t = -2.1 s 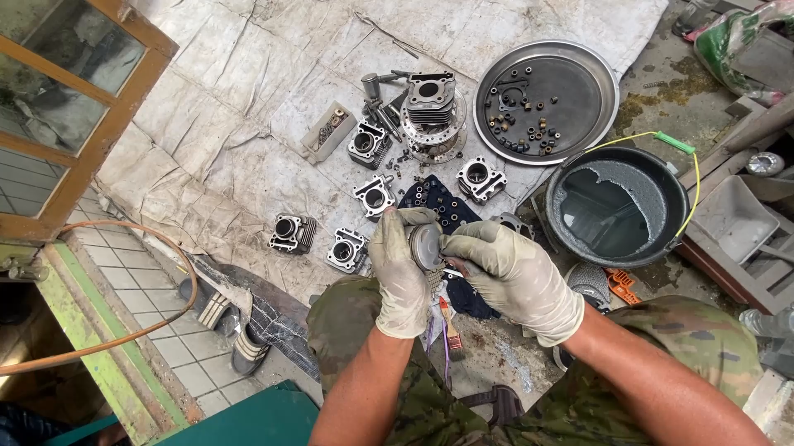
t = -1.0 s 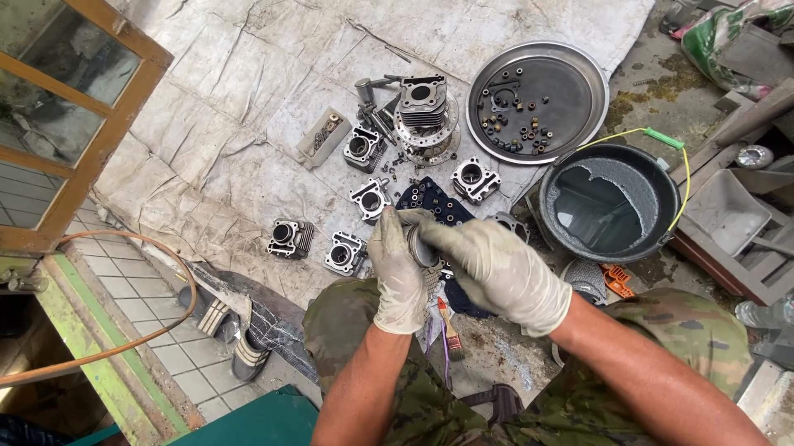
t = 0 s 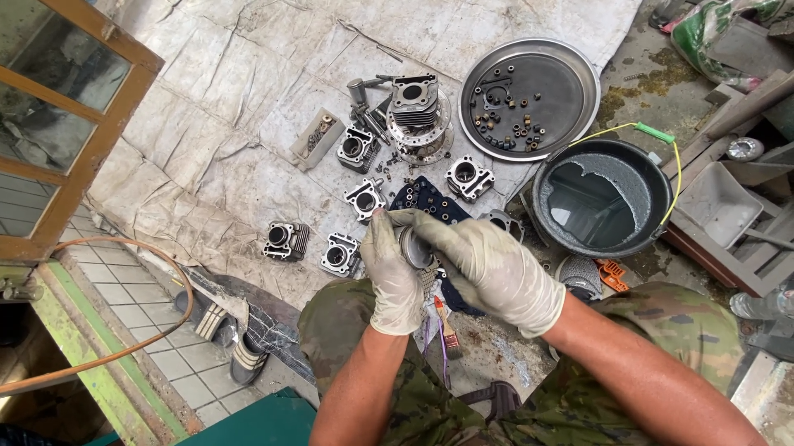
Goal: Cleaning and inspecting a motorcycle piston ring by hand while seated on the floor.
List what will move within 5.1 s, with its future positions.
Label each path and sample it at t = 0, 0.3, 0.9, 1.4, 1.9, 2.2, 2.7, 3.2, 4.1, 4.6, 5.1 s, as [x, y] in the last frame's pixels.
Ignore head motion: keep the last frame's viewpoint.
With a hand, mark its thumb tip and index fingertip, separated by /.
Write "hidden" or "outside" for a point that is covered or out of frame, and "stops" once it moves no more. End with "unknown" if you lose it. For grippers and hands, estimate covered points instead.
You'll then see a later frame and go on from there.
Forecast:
small silver piston: [416, 248] [411, 248] [415, 247] [416, 247] [417, 245] [414, 246] [411, 252] [409, 253] [428, 343] [399, 278] [408, 267]
folded grey sandpaper: [440, 246] [440, 248] [441, 251] [446, 243] [445, 244] [442, 260] [438, 272] [441, 280] [518, 208] [453, 283] [436, 278]
left hand: [374, 214]/[395, 216] [378, 208]/[398, 211] [375, 214]/[398, 219] [378, 208]/[407, 215] [380, 208]/[408, 217] [378, 207]/[409, 215] [380, 211]/[402, 210] [377, 209]/[411, 224] [405, 276]/[445, 313] [358, 240]/[398, 250] [374, 227]/[412, 234]
right hand: [448, 251]/[420, 223] [451, 258]/[414, 227] [450, 252]/[420, 215] [439, 246]/[424, 202] [443, 243]/[424, 206] [444, 259]/[413, 217] [443, 266]/[412, 225] [431, 283]/[411, 234] [488, 210]/[498, 156] [444, 291]/[434, 244] [443, 270]/[415, 231]

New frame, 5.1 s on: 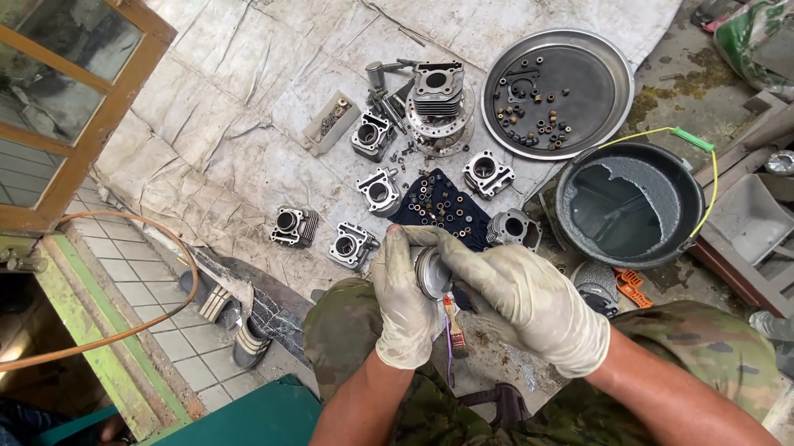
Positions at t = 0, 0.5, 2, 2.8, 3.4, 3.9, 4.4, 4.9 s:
small silver piston: [432, 273] [437, 265] [438, 256] [432, 256] [427, 247] [430, 243] [436, 241] [440, 237]
folded grey sandpaper: [465, 290] [471, 277] [473, 269] [465, 277] [473, 269] [453, 254] [452, 252] [489, 254]
left hand: [397, 227]/[438, 238] [400, 221]/[431, 229] [403, 209]/[432, 220] [404, 206]/[435, 219] [392, 205]/[429, 219] [394, 202]/[431, 214] [403, 200]/[436, 214] [400, 197]/[436, 211]
right hand: [472, 280]/[447, 238] [472, 275]/[450, 240] [483, 260]/[454, 217] [470, 275]/[445, 242] [464, 264]/[451, 249] [474, 265]/[452, 238] [480, 274]/[447, 252] [474, 247]/[462, 232]

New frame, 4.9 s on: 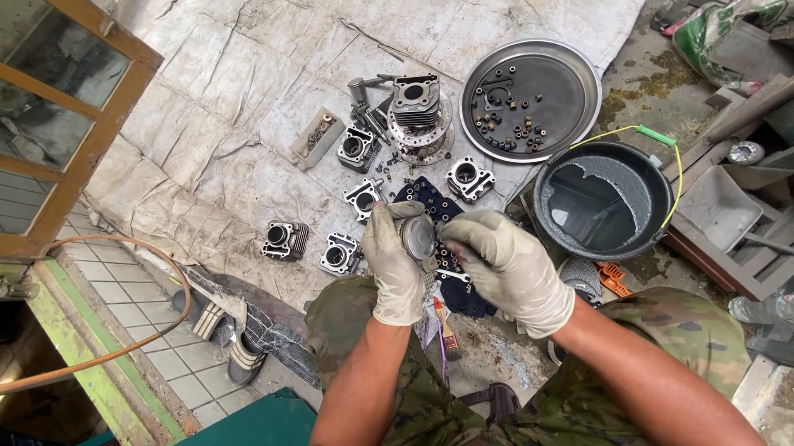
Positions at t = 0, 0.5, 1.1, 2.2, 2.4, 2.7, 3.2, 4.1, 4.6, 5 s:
small silver piston: [418, 237] [413, 235] [417, 237] [432, 239] [431, 243] [432, 241] [441, 251] stops
folded grey sandpaper: [462, 249] [430, 253] [436, 256] hidden hidden [474, 228] [471, 235] [459, 237] [469, 234] [471, 231]
left hand: [378, 201]/[413, 212] [373, 199]/[406, 208] [378, 199]/[411, 209] [405, 200]/[434, 210] [408, 202]/[441, 216] [404, 199]/[435, 213] [444, 214]/[452, 217] [446, 231]/[446, 229] stops
right hand: [447, 243]/[436, 230] [445, 268]/[426, 254] [443, 256]/[426, 244] [448, 262]/[430, 251] [455, 256]/[432, 241] [464, 226]/[455, 221] [454, 227]/[448, 225] [444, 231]/[436, 220] [443, 233]/[439, 217] [453, 241]/[441, 200]

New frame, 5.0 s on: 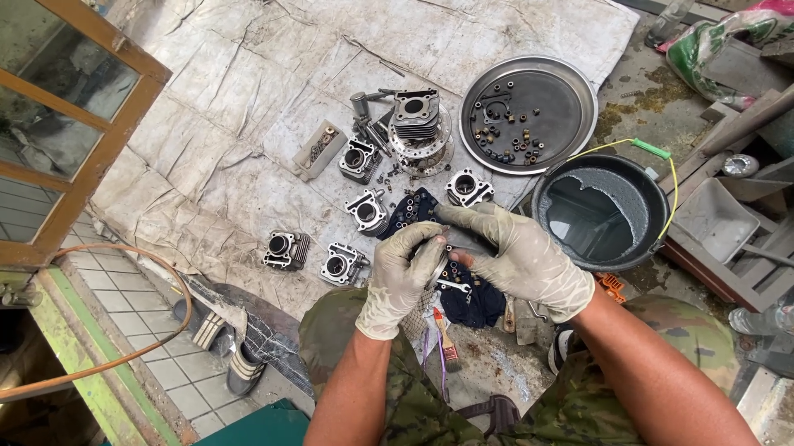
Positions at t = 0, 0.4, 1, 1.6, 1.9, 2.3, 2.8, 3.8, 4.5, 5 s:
small silver piston: [437, 265] [438, 261] [436, 245] [437, 254] [435, 254] [431, 254] [432, 254] stops
folded grey sandpaper: [468, 240] [478, 243] [459, 244] [450, 251] [450, 251] [455, 253] [451, 264] [454, 251] [454, 255] [453, 246]
left hand: [444, 238]/[442, 235] [441, 228]/[444, 234] [415, 207]/[435, 217] [419, 216]/[434, 233] [418, 214]/[440, 229] [411, 210]/[431, 224] [414, 211]/[432, 228] [421, 210]/[433, 226] [418, 209]/[432, 225] [425, 211]/[436, 226]
right hand: [451, 250]/[439, 210] [456, 237]/[449, 225] [455, 238]/[444, 226] [452, 247]/[439, 234] [456, 247]/[441, 234] [445, 248]/[434, 236] [440, 256]/[434, 255] [452, 246]/[446, 244] [447, 243]/[439, 246] [454, 244]/[448, 242]

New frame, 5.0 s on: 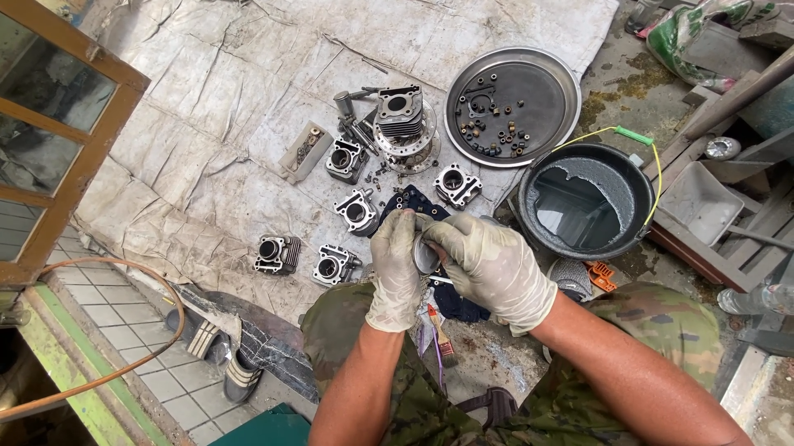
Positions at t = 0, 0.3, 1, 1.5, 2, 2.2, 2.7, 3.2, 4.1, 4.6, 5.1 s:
small silver piston: [424, 253] [410, 250] [400, 249] [404, 244] [402, 243] [404, 243] [398, 244] [398, 241] [401, 239] stops
folded grey sandpaper: [437, 244] [444, 252] [414, 242] [409, 239] [416, 236] [414, 238] [407, 246] [410, 237] [410, 243] [414, 233] [415, 231]
left hand: [409, 210]/[420, 224] [393, 206]/[405, 221] [383, 207]/[398, 219] [378, 208]/[398, 222] [378, 206]/[404, 215] [378, 208]/[401, 217] [372, 204]/[398, 219] [383, 201]/[398, 213] [380, 204]/[400, 215] [382, 203]/[401, 211] [389, 202]/[401, 211]
right hand: [438, 242]/[431, 240] [430, 247]/[423, 246] [417, 242]/[407, 233] [423, 246]/[402, 227] [417, 231]/[411, 230] [414, 234]/[407, 235] [408, 239]/[395, 240] [414, 238]/[404, 231] [406, 240]/[400, 236] [414, 232]/[406, 228] [417, 233]/[411, 226]

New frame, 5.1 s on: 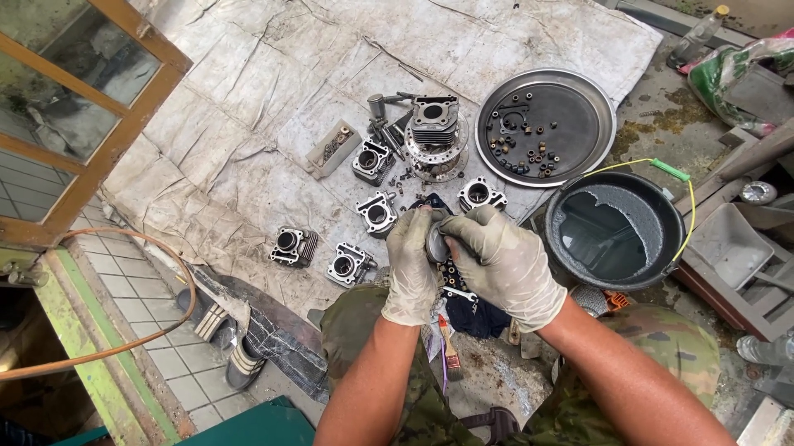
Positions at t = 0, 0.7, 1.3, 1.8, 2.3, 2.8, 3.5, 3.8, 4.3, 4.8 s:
left hand: [427, 207]/[438, 217] [413, 208]/[441, 221] [408, 213]/[433, 225] [403, 207]/[426, 219] [411, 208]/[440, 223] stops
right hand: [453, 241]/[449, 234] [449, 256]/[434, 246] [453, 251]/[433, 242] [447, 238]/[441, 236] [445, 244]/[436, 242] [444, 243]/[435, 239] [447, 242]/[442, 240] stops

